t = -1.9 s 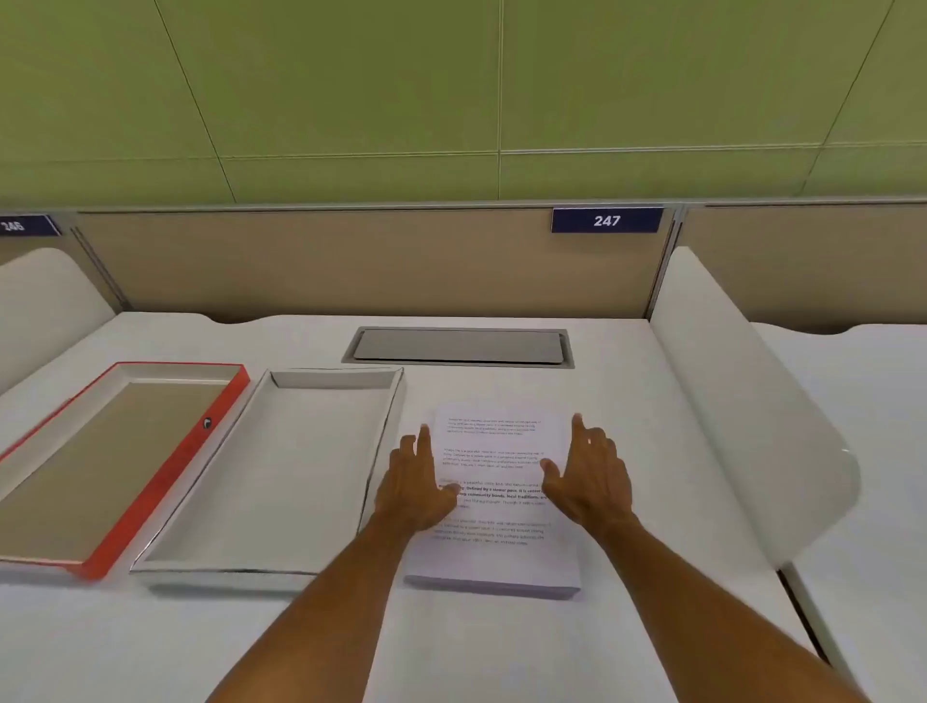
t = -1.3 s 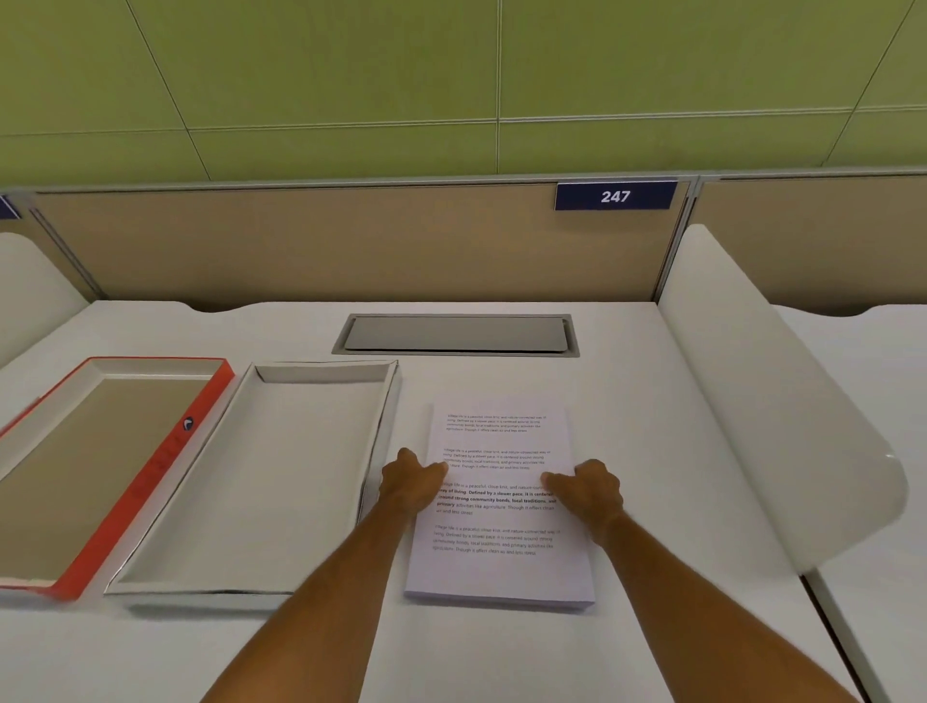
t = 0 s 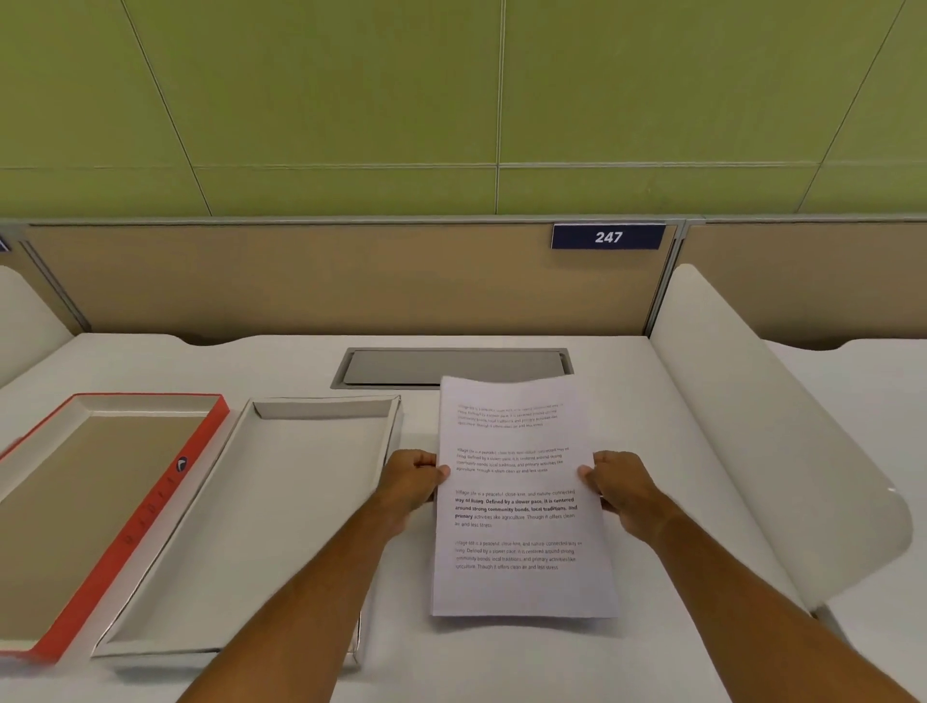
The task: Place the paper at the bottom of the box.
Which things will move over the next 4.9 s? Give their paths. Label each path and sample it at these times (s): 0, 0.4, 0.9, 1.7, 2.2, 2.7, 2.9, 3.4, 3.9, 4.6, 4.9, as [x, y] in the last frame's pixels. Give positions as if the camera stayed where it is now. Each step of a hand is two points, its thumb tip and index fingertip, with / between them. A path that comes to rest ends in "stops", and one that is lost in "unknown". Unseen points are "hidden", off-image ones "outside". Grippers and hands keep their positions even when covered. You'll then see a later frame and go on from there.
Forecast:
stack of printed white paper: [519, 493] [522, 417] [520, 431] [520, 436] [500, 408] [357, 425] [305, 447] [301, 498] [302, 510] stops
left hand: [442, 468]/[446, 466] [442, 419]/[440, 406] [444, 398]/[436, 385] [446, 430]/[436, 416] [404, 394]/[396, 379] [258, 401]/[253, 394] [220, 418]/[213, 420] [233, 465]/[220, 470] [236, 473]/[228, 471] [224, 427]/[234, 466] [213, 417]/[232, 477]
right hand: [585, 469]/[574, 466] [596, 428]/[591, 416] [594, 408]/[591, 391] [592, 441]/[592, 428] [582, 386]/[574, 380] [434, 388]/[424, 389] [375, 410]/[377, 424] [350, 460]/[360, 466] [350, 466]/[358, 465] [337, 450]/[352, 471] [353, 436]/[370, 465]

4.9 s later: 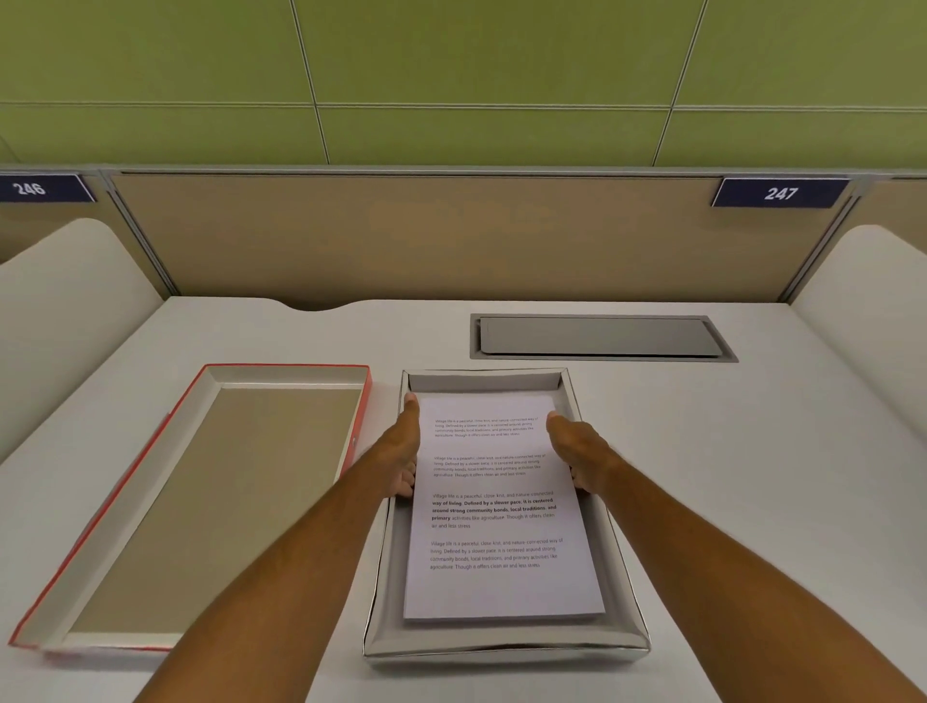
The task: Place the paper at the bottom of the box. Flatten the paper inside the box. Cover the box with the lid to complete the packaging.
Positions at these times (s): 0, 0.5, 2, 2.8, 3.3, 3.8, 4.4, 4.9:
red box lid with white and gold top: [236, 490] [236, 490] [236, 490] [236, 490] [236, 490] [236, 490] [245, 489] [233, 465]
left hand: [414, 394]/[417, 456] [464, 451]/[427, 455] [411, 421]/[437, 463] [465, 441]/[426, 410] [457, 482]/[405, 397] [406, 515]/[341, 429] [334, 521]/[321, 482] [276, 444]/[289, 445]
right hand: [547, 413]/[546, 441] [525, 460]/[540, 465] [546, 429]/[537, 457] [519, 435]/[560, 407] [485, 483]/[527, 389] [426, 530]/[477, 414] [340, 495]/[417, 406] [371, 451]/[428, 399]

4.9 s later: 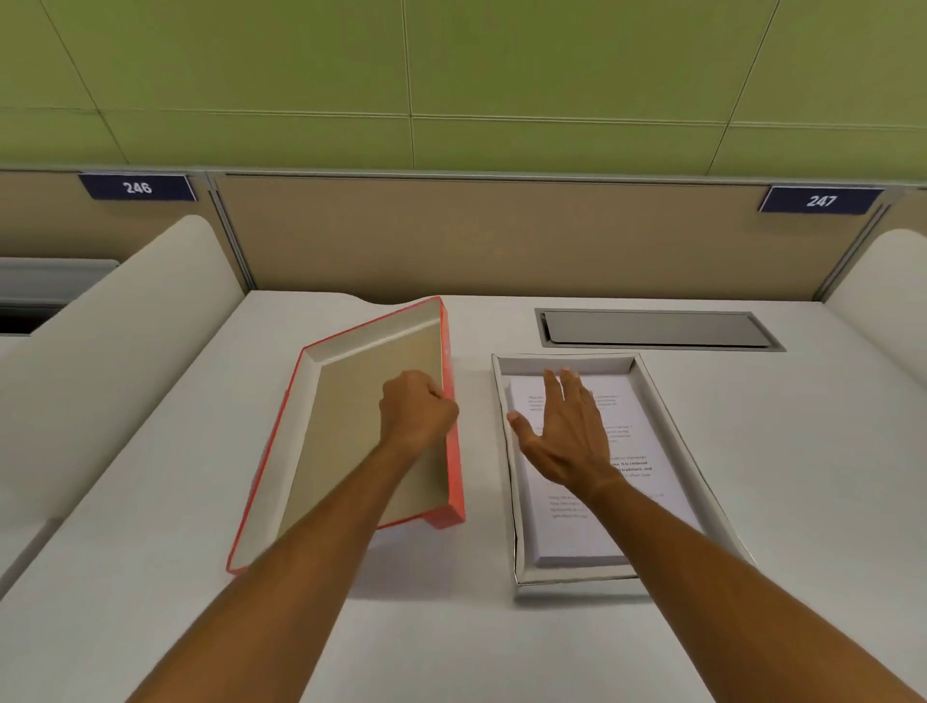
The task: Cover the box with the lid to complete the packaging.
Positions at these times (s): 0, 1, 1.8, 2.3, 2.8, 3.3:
red box lid with white and gold top: [362, 432] [497, 388] [601, 449] [592, 457] stops
left hand: [433, 403]/[442, 404] [397, 376]/[418, 354] [523, 442]/[509, 449] [517, 446]/[503, 457] [508, 435]/[499, 439] [506, 434]/[500, 439]
right hand: [511, 411]/[548, 370] [600, 395]/[586, 406] [705, 431]/[693, 435] [692, 433]/[685, 438] [681, 429]/[686, 434] [683, 429]/[689, 437]

